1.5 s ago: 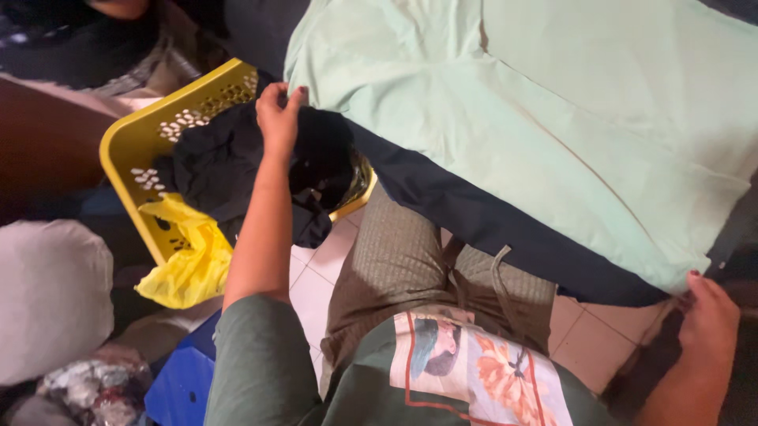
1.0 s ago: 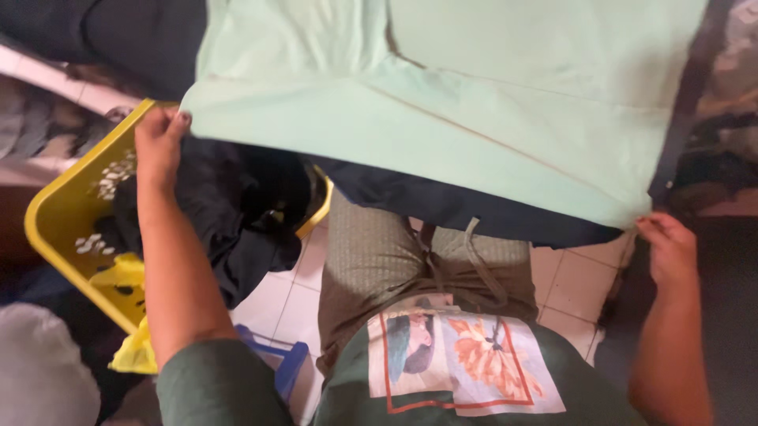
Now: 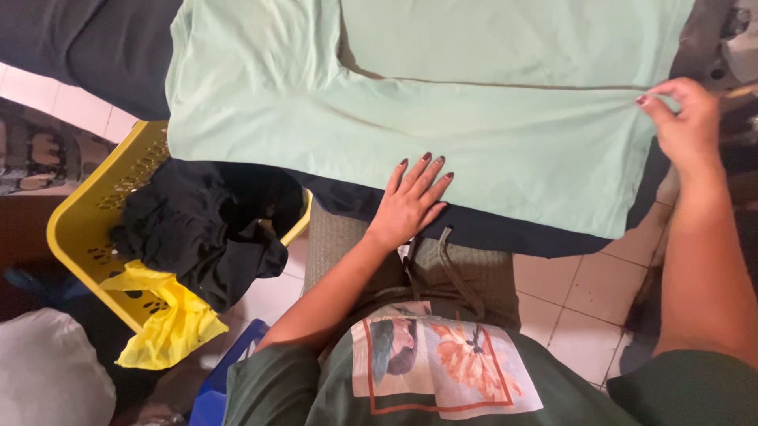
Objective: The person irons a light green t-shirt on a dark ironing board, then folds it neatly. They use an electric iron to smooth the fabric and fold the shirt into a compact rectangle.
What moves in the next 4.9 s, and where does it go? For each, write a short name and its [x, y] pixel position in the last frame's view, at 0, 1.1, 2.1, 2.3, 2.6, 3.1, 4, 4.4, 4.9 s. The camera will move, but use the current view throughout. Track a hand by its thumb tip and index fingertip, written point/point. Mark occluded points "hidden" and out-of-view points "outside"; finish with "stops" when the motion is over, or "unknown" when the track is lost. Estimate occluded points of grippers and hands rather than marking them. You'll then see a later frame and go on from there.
light green t-shirt: [426, 83] [422, 80] [403, 67] [418, 71] [412, 80] [394, 78] [407, 72] [445, 48] [445, 48]
left hand: [443, 203]/[449, 173] [368, 68]/[358, 49] [438, 116]/[426, 79] [429, 118]/[413, 82] [336, 138]/[310, 108] [191, 150]/[173, 146] [196, 170]/[181, 166] [344, 167]/[327, 139] [394, 144]/[377, 115]
right hand: [641, 105]/[646, 104] [658, 91]/[669, 81] [540, 131]/[565, 95] [507, 138]/[531, 105] [497, 140]/[516, 107] [498, 145]/[516, 114] [501, 144]/[519, 112] [503, 153]/[523, 122] [513, 147]/[533, 117]

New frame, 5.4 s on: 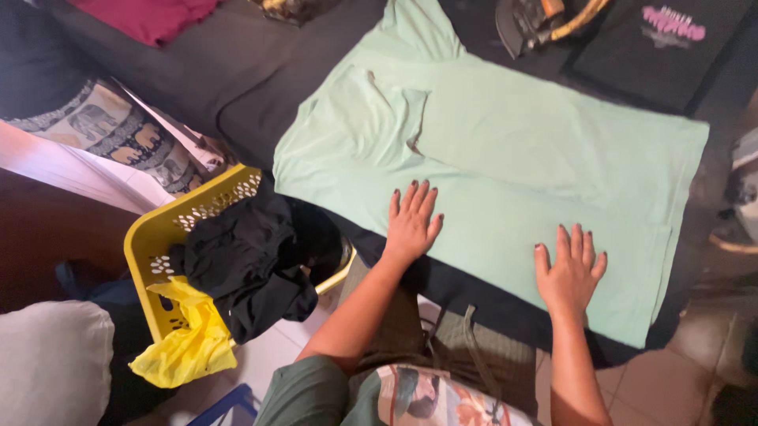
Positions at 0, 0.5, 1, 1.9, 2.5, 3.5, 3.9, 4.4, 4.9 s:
left hand: [440, 215]/[432, 188] [439, 214]/[432, 187] [373, 214]/[351, 184] [381, 272]/[360, 245] [379, 269]/[359, 241] [378, 270]/[359, 243] [382, 270]/[365, 244] [372, 258]/[364, 233] [377, 177]/[366, 155]
right hand: [541, 247]/[563, 227] [538, 245]/[558, 228] [571, 267]/[600, 251] [479, 228]/[498, 209] [475, 221]/[493, 201] [483, 224]/[501, 205] [494, 223]/[513, 204] [494, 220]/[511, 202] [488, 216]/[508, 197]

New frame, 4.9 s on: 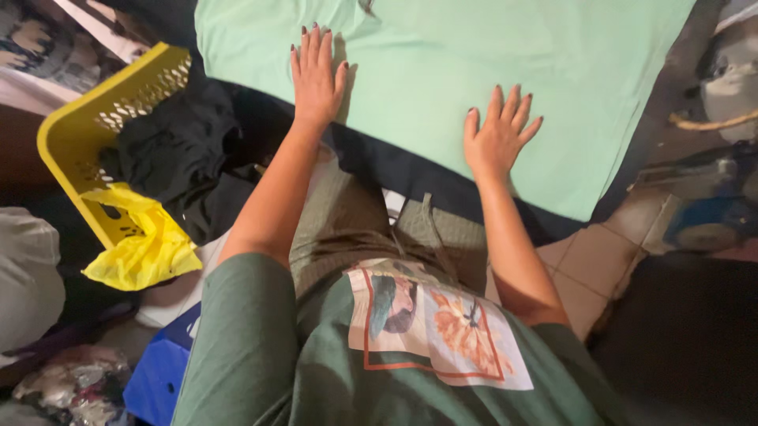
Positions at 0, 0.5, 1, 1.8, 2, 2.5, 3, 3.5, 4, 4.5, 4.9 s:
light green t-shirt: [450, 65] [450, 65] [450, 65] [450, 65] [450, 65] [450, 65] [450, 65] [453, 58] [434, 48] [457, 43] [463, 41]
left hand: [343, 65]/[327, 33] [339, 36]/[318, 10] [336, 35]/[315, 10] [331, 33]/[307, 7] [329, 38]/[307, 12] [335, 39]/[310, 14] [383, 101]/[371, 66] [396, 108]/[387, 72] [389, 105]/[381, 70] [347, 92]/[330, 53] [357, 93]/[339, 54]
right hand: [473, 113]/[498, 88] [473, 113]/[499, 90] [475, 110]/[499, 85] [472, 110]/[494, 86] [472, 114]/[493, 91] [473, 118]/[494, 93] [472, 121]/[494, 97] [417, 118]/[432, 87] [581, 131]/[617, 113] [493, 63]/[497, 50] outside

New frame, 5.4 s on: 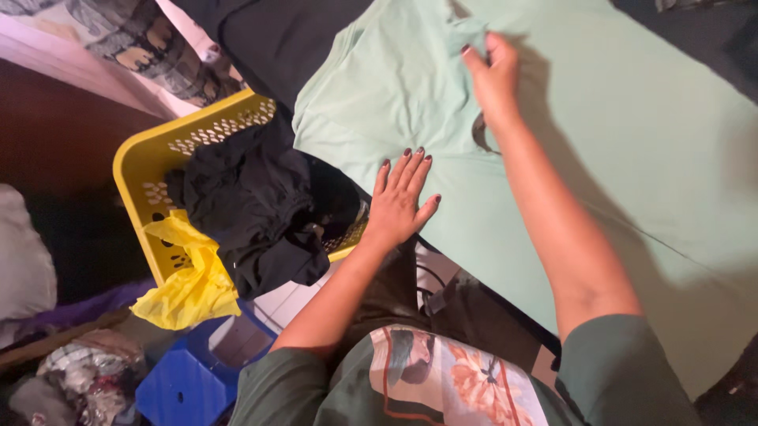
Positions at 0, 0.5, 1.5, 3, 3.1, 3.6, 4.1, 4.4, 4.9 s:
left hand: [436, 199]/[425, 159] [273, 88]/[324, 90] [382, 98]/[372, 60] [363, 78]/[345, 47] [362, 73]/[342, 43] [478, 151]/[470, 109] [467, 154]/[460, 113] [485, 186]/[474, 145] [516, 300]/[539, 267]
right hand: [461, 49]/[459, 41] [433, 167]/[412, 164] [463, 150]/[468, 122] [491, 113]/[483, 113] [490, 112]/[483, 112] [496, 117]/[486, 114] [554, 205]/[574, 186] [695, 283]/[736, 272] [702, 276]/[739, 269]

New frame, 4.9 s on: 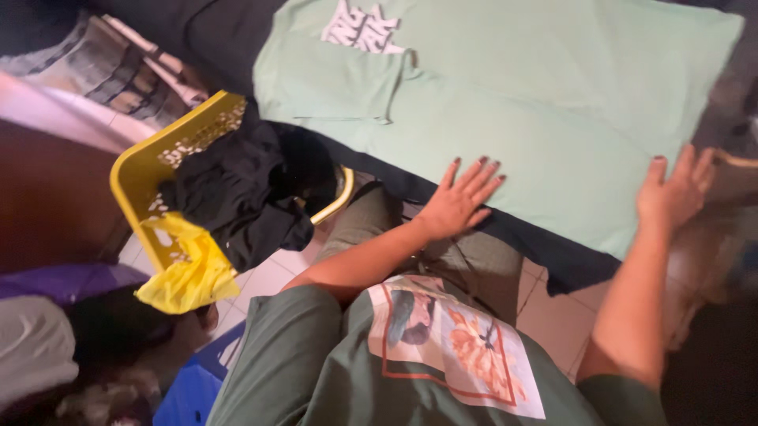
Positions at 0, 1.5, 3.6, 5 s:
light green t-shirt: [491, 95] [472, 93] [536, 89] [508, 107]
left hand: [489, 213]/[501, 174] [247, 116]/[230, 113] outside [582, 106]/[576, 69]
right hand: [658, 162]/[689, 147] [651, 161]/[682, 148] outside [749, 118]/outside

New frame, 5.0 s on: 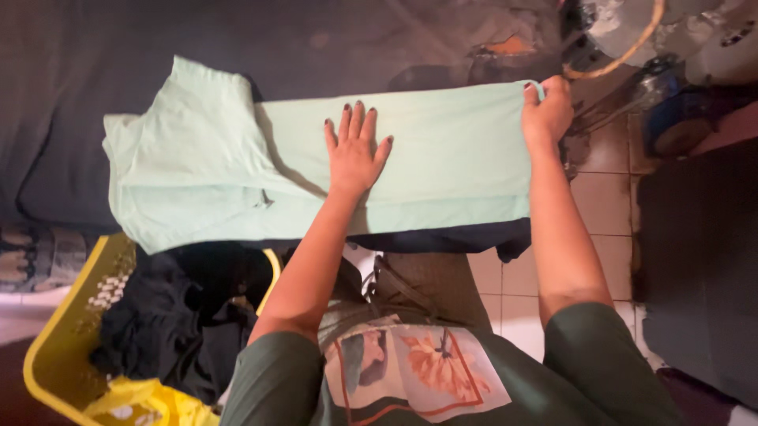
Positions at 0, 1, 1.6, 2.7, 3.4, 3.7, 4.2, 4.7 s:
light green t-shirt: [332, 166] [299, 172] [287, 170] [293, 153] [324, 158] [328, 158] [321, 164] [311, 166]
left hand: [390, 139]/[370, 109] [331, 242]/[309, 207] [173, 173]/[135, 158] [87, 107]/[58, 107] [108, 165]/[106, 169] [114, 193]/[111, 199] [110, 211]/[99, 213] [180, 162]/[158, 138]
right hand: [529, 84]/[544, 87] [462, 157]/[481, 129] [306, 181]/[306, 148] [275, 159]/[268, 138] [235, 127]/[233, 118] [227, 147]/[227, 126] [227, 176]/[224, 141] [188, 202]/[170, 160]

